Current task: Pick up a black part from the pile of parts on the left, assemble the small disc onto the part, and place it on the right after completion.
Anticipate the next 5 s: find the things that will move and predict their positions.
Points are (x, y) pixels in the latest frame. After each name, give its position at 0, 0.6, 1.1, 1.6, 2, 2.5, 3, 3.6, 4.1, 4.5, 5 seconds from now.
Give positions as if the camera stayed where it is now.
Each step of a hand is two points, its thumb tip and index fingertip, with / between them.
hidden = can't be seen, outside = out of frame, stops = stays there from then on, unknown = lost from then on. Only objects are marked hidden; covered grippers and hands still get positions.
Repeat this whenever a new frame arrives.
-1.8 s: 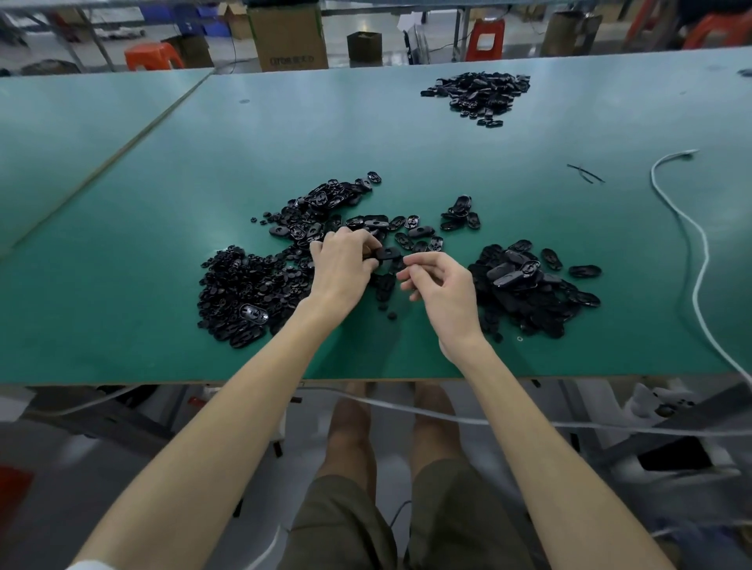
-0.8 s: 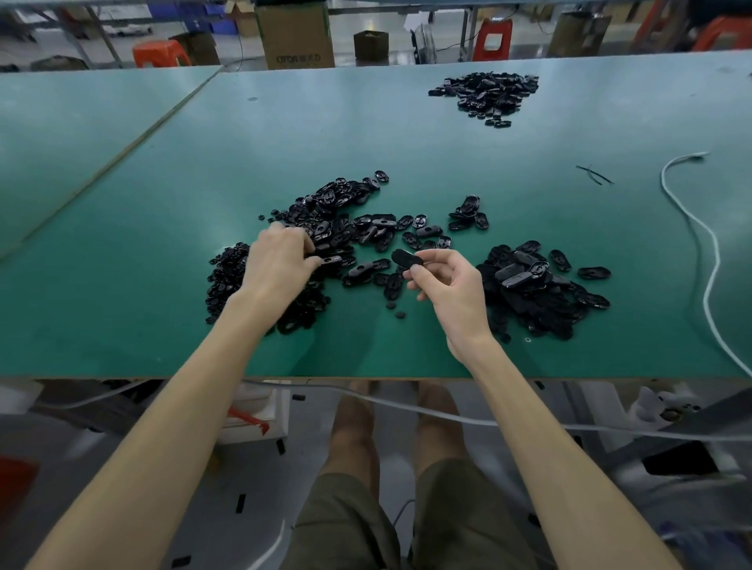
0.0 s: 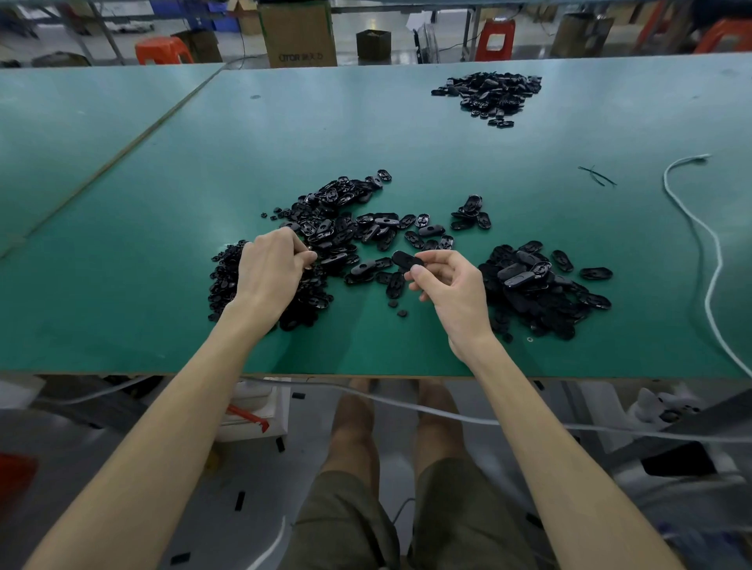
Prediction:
small black disc: hidden hidden hidden (360, 267) (379, 259) (387, 260) hidden hidden hidden hidden hidden
left hand: (312, 250)/(303, 256) (322, 264)/(313, 267) (322, 276)/(314, 265) (355, 273)/(358, 264) (371, 266)/(376, 256) (380, 262)/(380, 259) (403, 258)/(404, 257) (403, 255)/(404, 259) (402, 256)/(402, 257) (407, 260)/(409, 262) (401, 257)/(401, 264)
right hand: (416, 271)/(419, 262) (414, 273)/(416, 263) (414, 273)/(417, 264) (414, 272)/(417, 263) (412, 272)/(416, 263) (410, 271)/(419, 262) (413, 264)/(418, 267) (415, 270)/(420, 249) (426, 259)/(428, 254) stops

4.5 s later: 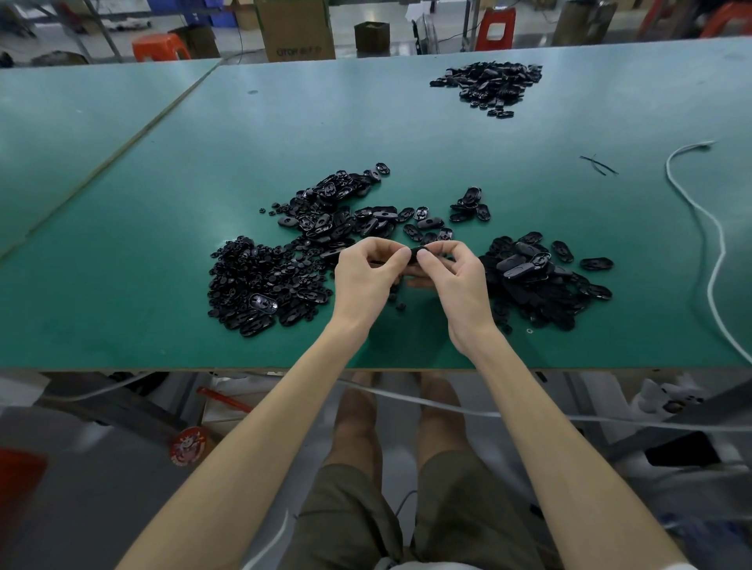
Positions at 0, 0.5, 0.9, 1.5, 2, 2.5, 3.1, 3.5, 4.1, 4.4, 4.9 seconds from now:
black oval plastic part: (415, 254) (415, 253) (412, 252) (411, 252) (405, 255) (404, 244) (402, 253) stops
left hand: (405, 253)/(407, 255) (399, 249)/(399, 257) (402, 252)/(399, 257) (405, 255)/(391, 251) (402, 242)/(388, 238) (400, 240)/(402, 231) (399, 263)/(405, 247) (392, 265)/(403, 251) (395, 264)/(409, 252) (396, 267)/(403, 253) (395, 259)/(402, 246)
right hand: (420, 255)/(423, 254) (423, 256)/(417, 250) (420, 255)/(415, 249) (420, 257)/(413, 252) (409, 261)/(410, 255) (407, 259)/(402, 260) (410, 259)/(411, 263) (407, 262)/(409, 267) (412, 262)/(412, 268) (410, 260)/(411, 267) (410, 260)/(410, 260)

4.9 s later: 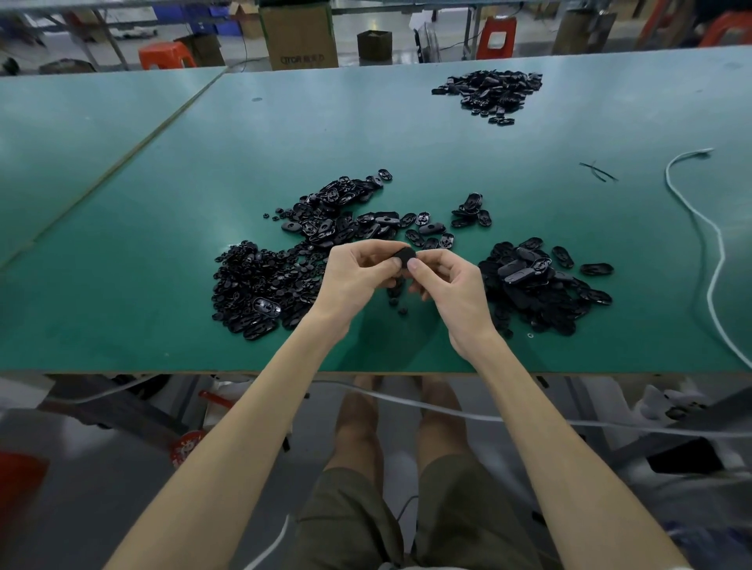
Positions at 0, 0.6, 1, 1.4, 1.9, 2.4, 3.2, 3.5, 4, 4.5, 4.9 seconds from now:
left hand: (396, 265)/(404, 251) (496, 250)/(506, 231) (337, 259)/(333, 244) (337, 262)/(336, 259) (374, 261)/(375, 256) (376, 265)/(379, 254) (384, 261)/(384, 255) (378, 268)/(383, 259) (397, 270)/(397, 268) (384, 266)/(384, 262) (384, 265)/(390, 256)
right hand: (411, 265)/(411, 265) (423, 279)/(426, 270) (412, 272)/(407, 266) (413, 272)/(408, 268) (413, 257)/(408, 259) (405, 268)/(409, 261) (404, 272)/(411, 261) (403, 271)/(410, 261) (403, 271)/(410, 262) (403, 271)/(409, 261) (407, 267)/(410, 256)

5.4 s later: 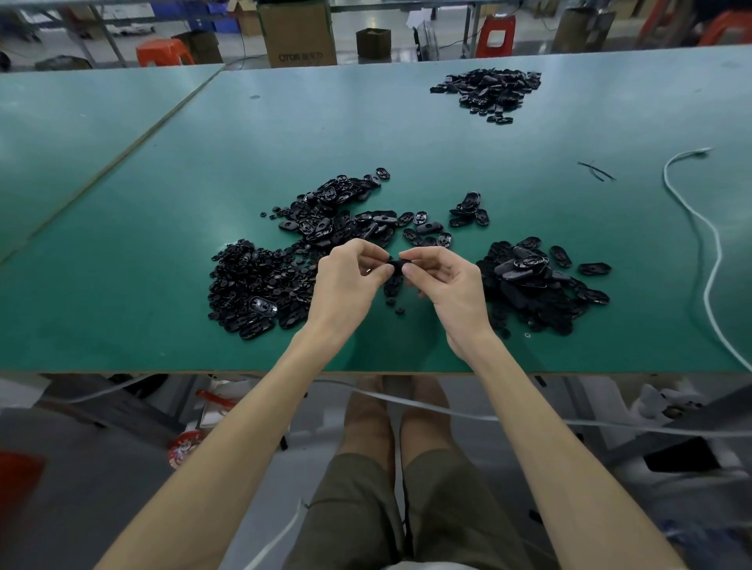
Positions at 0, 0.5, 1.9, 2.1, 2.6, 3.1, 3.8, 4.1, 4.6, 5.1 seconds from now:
left hand: (390, 267)/(385, 258) (393, 269)/(386, 260) (393, 267)/(392, 258) (393, 263)/(389, 255) (388, 264)/(392, 254) (394, 270)/(396, 261) (388, 269)/(398, 260) (398, 273)/(399, 264) (401, 278)/(399, 270) (403, 280)/(401, 272)
right hand: (404, 270)/(404, 258) (406, 270)/(406, 258) (407, 272)/(411, 259) (404, 270)/(413, 263) (389, 280)/(406, 282) (408, 263)/(408, 267) stops

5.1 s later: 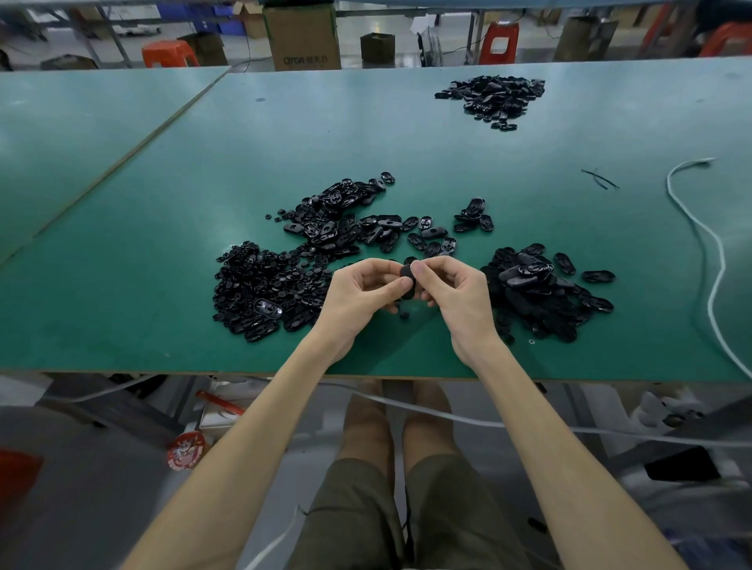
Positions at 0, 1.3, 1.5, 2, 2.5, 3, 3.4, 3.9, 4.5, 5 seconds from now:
black oval plastic part: (408, 280) (404, 273) (405, 273) (404, 273) (407, 267) (470, 274) (523, 280) stops
left hand: (408, 284)/(405, 276) (399, 281)/(402, 266) (398, 282)/(403, 265) (398, 279)/(403, 265) (399, 272)/(402, 261) (522, 248)/(518, 237) (409, 238)/(416, 233) (383, 265)/(376, 261) (340, 248)/(345, 241) (313, 261)/(312, 262)
right hand: (414, 266)/(413, 272) (413, 270)/(412, 273) (415, 268)/(414, 273) (413, 269)/(412, 274) (419, 262)/(412, 269) (443, 265)/(427, 260) (432, 259)/(416, 271) (431, 263)/(416, 268) (424, 268)/(422, 266) (420, 271)/(420, 266)

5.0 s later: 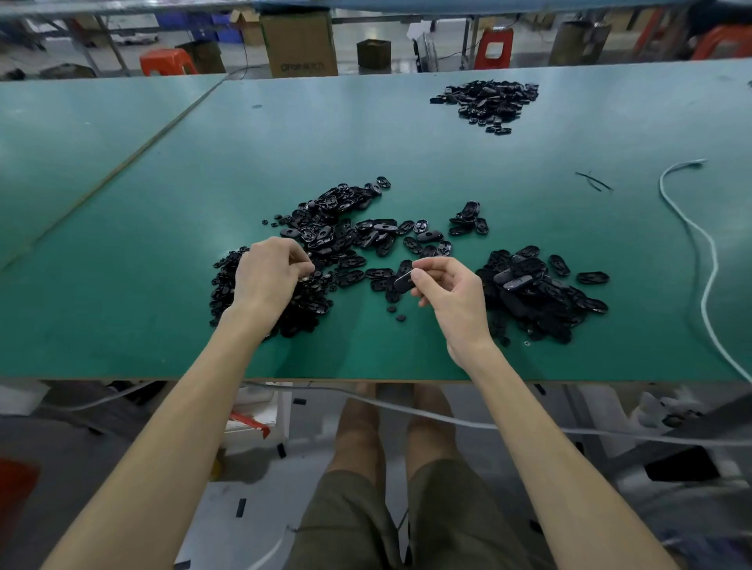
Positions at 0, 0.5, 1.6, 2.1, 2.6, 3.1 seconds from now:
left hand: (310, 265)/(308, 266) (373, 267)/(379, 261) (393, 281)/(399, 280) (397, 282)/(399, 282) (400, 282)/(400, 268) (400, 282)/(399, 269)

